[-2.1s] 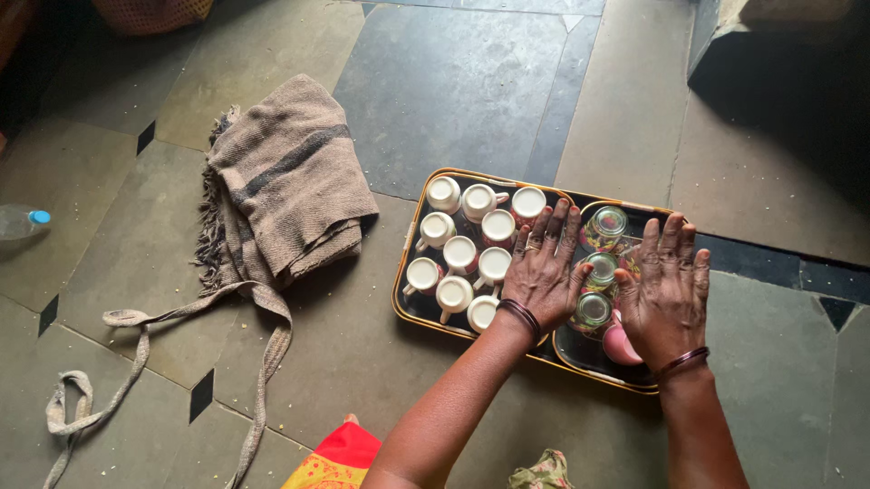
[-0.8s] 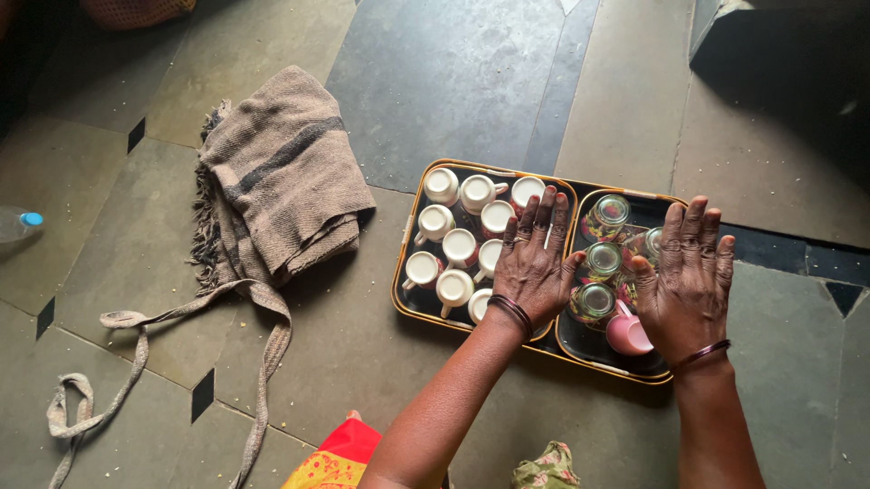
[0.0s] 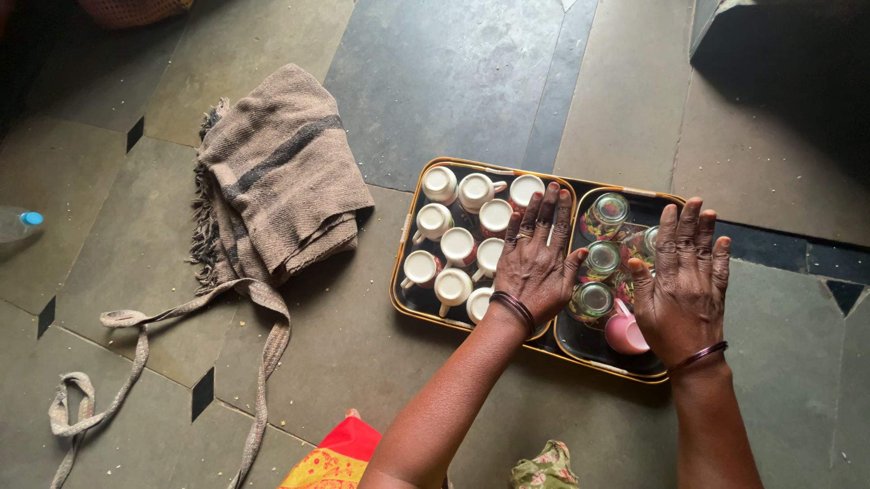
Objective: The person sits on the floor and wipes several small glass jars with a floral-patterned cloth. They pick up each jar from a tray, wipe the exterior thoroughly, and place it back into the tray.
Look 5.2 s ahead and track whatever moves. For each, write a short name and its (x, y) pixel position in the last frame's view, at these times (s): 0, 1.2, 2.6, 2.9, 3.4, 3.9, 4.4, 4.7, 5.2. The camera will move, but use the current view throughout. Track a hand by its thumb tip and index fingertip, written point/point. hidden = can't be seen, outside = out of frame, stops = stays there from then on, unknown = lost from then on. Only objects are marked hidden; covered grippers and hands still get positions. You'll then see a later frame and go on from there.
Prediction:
green floral cloth: (544, 469) outside (734, 297) (744, 310) (740, 328) (725, 306) (726, 284) stops
left hand: (584, 250)/(562, 192) outside/(565, 481) (583, 294)/(567, 249) (597, 332)/(587, 309) (575, 417)/(581, 389) (563, 402)/(574, 374) (582, 398)/(597, 380) (665, 304)/(655, 263) (651, 305)/(616, 264)
right hand: (635, 260)/(672, 209) (661, 261)/(691, 219) (727, 296)/(732, 282) (732, 300)/(744, 283) (731, 324)/(739, 309) (711, 304)/(722, 292) (722, 290)/(733, 280) (720, 285)/(734, 274) (720, 291)/(746, 265)

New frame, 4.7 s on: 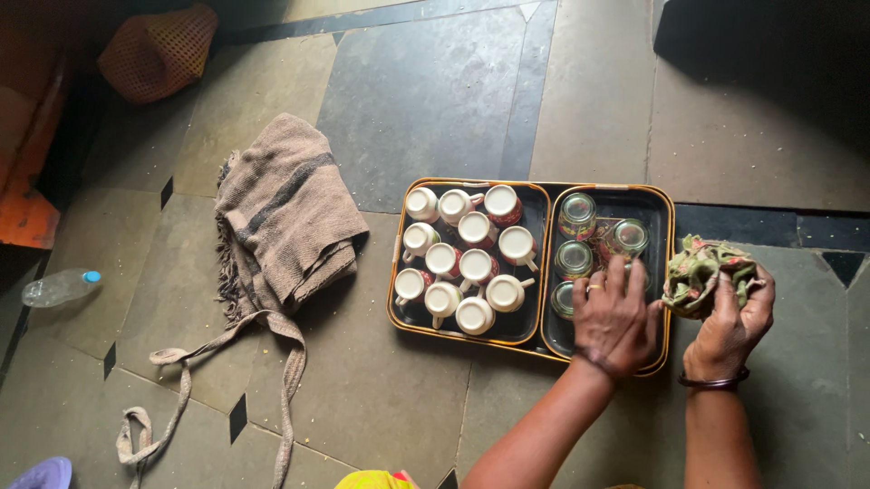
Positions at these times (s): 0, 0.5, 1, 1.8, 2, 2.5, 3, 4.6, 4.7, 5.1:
green floral cloth: (710, 273) (707, 273) (658, 277) (667, 297) (648, 305) (648, 302) (611, 316) (638, 311) (624, 319) (647, 313)
flower-printed glass jar: (626, 290) (615, 291) (595, 279) (624, 274) (622, 280) (620, 273) (608, 279) (611, 282) stops
left hand: (657, 302)/(640, 259) (628, 306)/(588, 266) (581, 277)/(564, 255) (634, 248)/(609, 231) (645, 256)/(625, 236) (640, 248)/(622, 229) (628, 244)/(595, 235) (627, 241)/(608, 237) (629, 239)/(599, 235) (625, 242)/(618, 239)
right hand: (723, 275)/(736, 262) (720, 282)/(744, 252) (655, 289)/(668, 279) (665, 315)/(642, 275) (679, 299)/(631, 263) (695, 319)/(629, 267) (555, 334)/(577, 274) (646, 318)/(603, 281) (587, 337)/(614, 281) (735, 322)/(623, 264)

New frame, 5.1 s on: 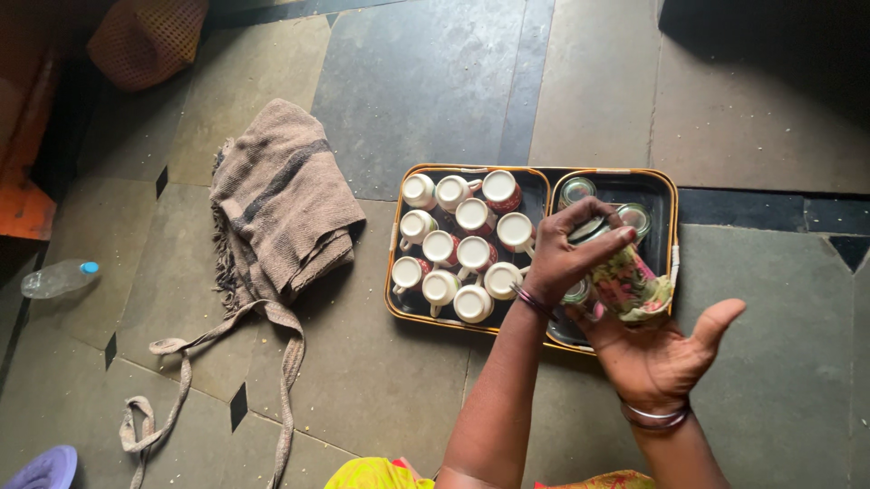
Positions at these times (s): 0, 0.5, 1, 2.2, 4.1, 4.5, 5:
green floral cloth: (646, 299) (638, 295) (647, 283) (643, 299) (618, 327) (616, 334) (626, 299)
flower-printed glass jar: (614, 268) (615, 260) (613, 264) (609, 270) (603, 293) (596, 298) (604, 277)
left hand: (623, 227)/(615, 224) (637, 232)/(620, 216) (615, 218)/(591, 228) (615, 225)/(621, 216) (606, 234)/(610, 236) (616, 237)/(615, 246) (591, 224)/(587, 217)
right hand: (737, 307)/(622, 250) (717, 316)/(625, 248) (649, 295)/(620, 266) (721, 302)/(628, 256) (623, 306)/(603, 292) (645, 351)/(601, 276) (653, 302)/(631, 277)

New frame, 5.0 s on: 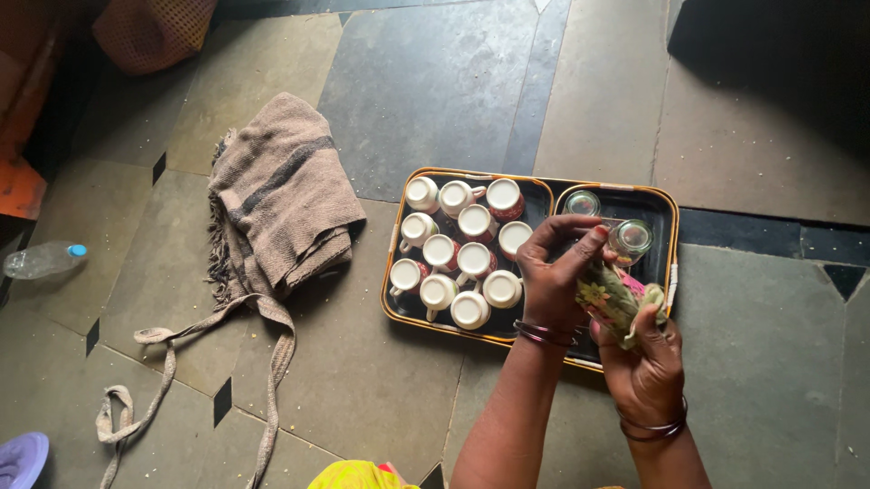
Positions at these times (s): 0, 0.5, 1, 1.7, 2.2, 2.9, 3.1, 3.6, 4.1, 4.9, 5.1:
green floral cloth: (625, 307) (699, 301) (752, 284) (686, 299) (719, 297) (686, 284) (686, 292) (642, 310) (599, 315) (645, 320) (631, 316)
flower-printed glass jar: (608, 283) (627, 278) (608, 269) (648, 307) (642, 327) (617, 292) (628, 303) (614, 283) (593, 274) (633, 282) (623, 281)
left hand: (598, 229)/(594, 223) (619, 270)/(622, 248) (632, 279)/(608, 222) (667, 301)/(661, 266) (636, 286)/(635, 280) (620, 297)/(601, 270) (637, 296)/(613, 274) (625, 248)/(604, 249) (594, 218)/(583, 225) (656, 241)/(661, 247) (651, 224)/(660, 233)
right hand: (652, 310)/(631, 285) (658, 298)/(664, 287) (751, 292)/(771, 270) (710, 306)/(700, 269) (775, 284)/(753, 278) (702, 311)/(751, 274) (710, 298)/(724, 298) (691, 384)/(635, 299) (541, 372)/(615, 294) (759, 371)/(656, 285) (583, 354)/(602, 291)

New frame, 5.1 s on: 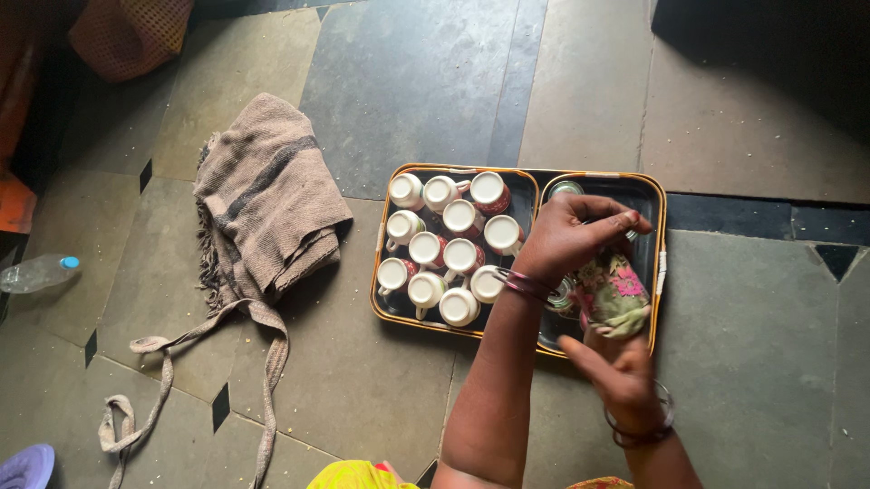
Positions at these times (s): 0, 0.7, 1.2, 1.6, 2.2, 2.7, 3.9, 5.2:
green floral cloth: (617, 310) (716, 276) (637, 273) (638, 295) (632, 308) (623, 298) (626, 310) (622, 316)
flower-printed glass jar: (609, 274) (535, 239) (582, 257) (608, 269) (616, 278) (600, 285) (619, 278) (610, 284)
left hand: (634, 215)/(645, 223) (509, 187)/(506, 170) (575, 213)/(570, 198) (630, 201)/(632, 195) (643, 217)/(642, 213) (633, 217)/(614, 216) (646, 228)/(651, 238) (636, 218)/(631, 237)
right hand: (570, 351)/(588, 285) (701, 284)/(724, 281) (627, 319)/(650, 282) (616, 361)/(621, 278) (593, 347)/(600, 285) (569, 349)/(583, 276) (737, 331)/(627, 262) (685, 315)/(610, 271)

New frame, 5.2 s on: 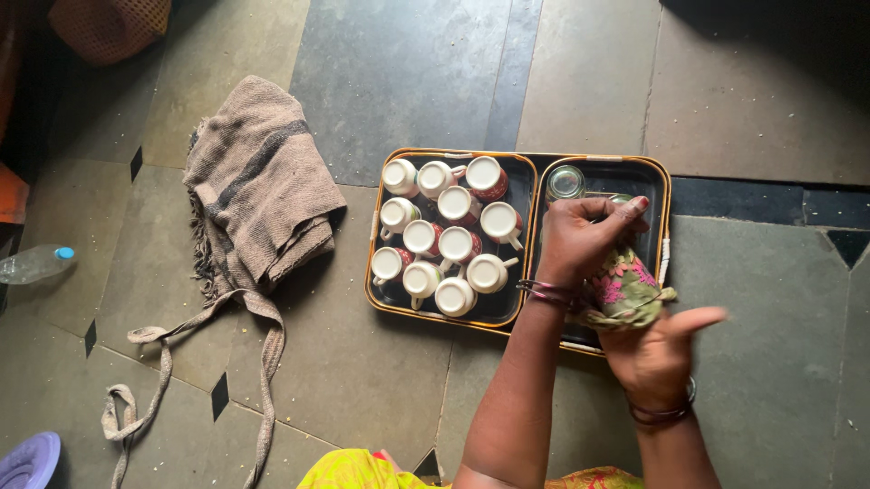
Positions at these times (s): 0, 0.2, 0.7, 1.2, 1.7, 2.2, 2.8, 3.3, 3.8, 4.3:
green floral cloth: (628, 304) (619, 296) (637, 307) (638, 304) (625, 307) (624, 289) (616, 328) (590, 320) (573, 337) (547, 338)
flower-printed glass jar: (616, 272) (602, 281) (621, 277) (621, 282) (611, 273) (608, 276) (598, 304) (570, 309) (563, 306) (529, 323)
left hand: (644, 201)/(639, 221) (632, 207)/(599, 231) (650, 207)/(642, 230) (655, 217)/(628, 230) (633, 209)/(638, 212) (626, 200)/(609, 209) (602, 278)/(575, 271) (574, 256)/(552, 257) (565, 263)/(559, 262) (516, 274)/(514, 270)
right hand: (696, 304)/(617, 256) (577, 334)/(579, 278) (747, 305)/(622, 243) (696, 335)/(624, 268) (653, 313)/(632, 264) (578, 326)/(579, 268) (690, 306)/(593, 272) (543, 356)/(542, 308) (550, 372)/(545, 321) (531, 354)/(518, 325)

